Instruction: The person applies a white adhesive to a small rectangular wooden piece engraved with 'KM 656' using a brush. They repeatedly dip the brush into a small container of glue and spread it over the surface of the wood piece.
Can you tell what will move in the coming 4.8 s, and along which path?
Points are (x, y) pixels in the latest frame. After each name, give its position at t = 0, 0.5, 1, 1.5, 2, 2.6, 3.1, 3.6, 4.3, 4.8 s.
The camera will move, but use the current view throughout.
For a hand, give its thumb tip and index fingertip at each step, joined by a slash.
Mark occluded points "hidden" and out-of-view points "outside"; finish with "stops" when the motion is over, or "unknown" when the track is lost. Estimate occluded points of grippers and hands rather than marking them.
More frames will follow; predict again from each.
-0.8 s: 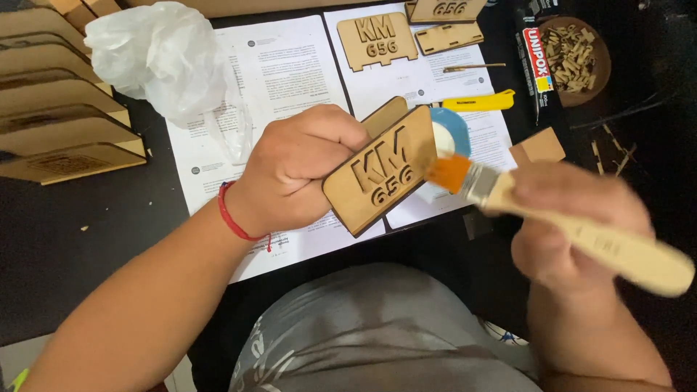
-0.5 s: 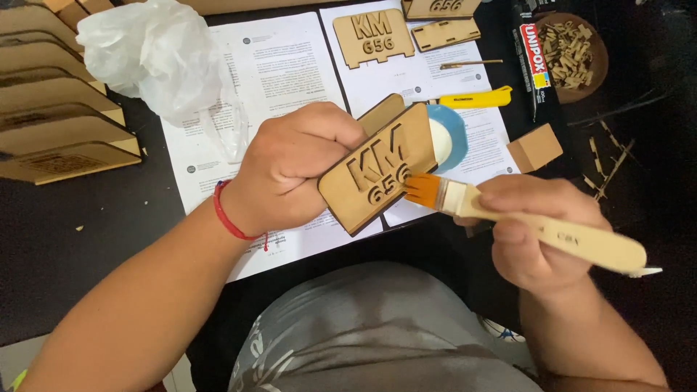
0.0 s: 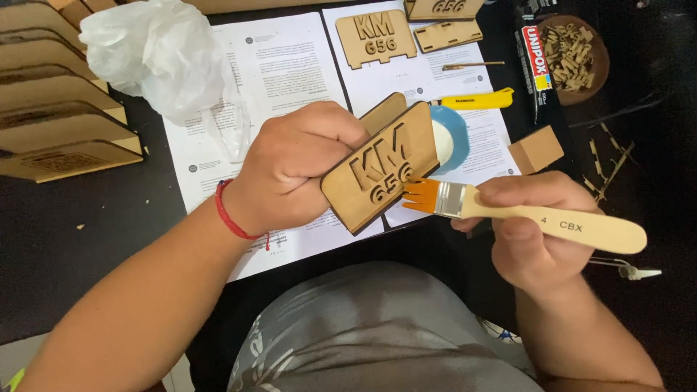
flat paintbrush with wooden handle: (523, 216) (517, 218) (502, 234) (427, 295) (523, 248) (472, 240) (469, 246) (523, 237) (502, 211) (451, 260)
left hand: (370, 164)/(348, 182) (367, 162)/(344, 184) (367, 162)/(347, 183) (365, 158)/(349, 177) (362, 157)/(354, 177) (363, 156)/(355, 176) stops
right hand: (516, 222)/(492, 191) (494, 230)/(483, 195) (467, 217)/(483, 206) (391, 287)/(399, 275) (494, 223)/(501, 220) (448, 245)/(436, 229) (437, 251)/(445, 221) (487, 236)/(480, 219) (474, 213)/(461, 193) (414, 262)/(418, 236)

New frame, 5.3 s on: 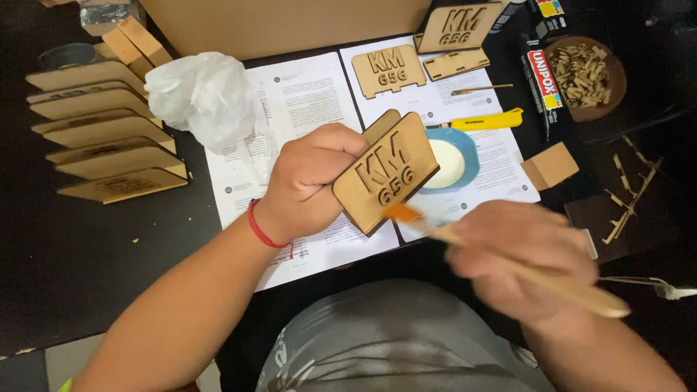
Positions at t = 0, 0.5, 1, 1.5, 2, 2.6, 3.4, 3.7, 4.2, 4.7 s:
wooden holder engraved KM 656: (386, 172) (386, 166) (384, 167) (382, 174) (379, 174) (380, 174) (380, 177) (383, 178) (371, 185) (371, 181)
flat paintbrush with wooden handle: (503, 259) (441, 239) (497, 231) (528, 189) (474, 215) (532, 168) (530, 122) (459, 213) (674, 209) (580, 269)
left hand: (371, 171)/(370, 184) (368, 163)/(370, 182) (363, 163)/(370, 182) (363, 167)/(364, 183) (361, 167)/(363, 184) (360, 165)/(356, 185) (362, 169)/(352, 190) (363, 172)/(361, 191) (349, 173)/(350, 191) (356, 168)/(350, 188)
right hand: (463, 250)/(464, 235) (411, 230)/(406, 212) (453, 216)/(436, 207) (500, 175)/(481, 157) (448, 203)/(430, 195) (494, 151)/(479, 138) (494, 102)/(475, 112) (435, 191)/(413, 207) outside/(654, 184) (564, 254)/(540, 228)

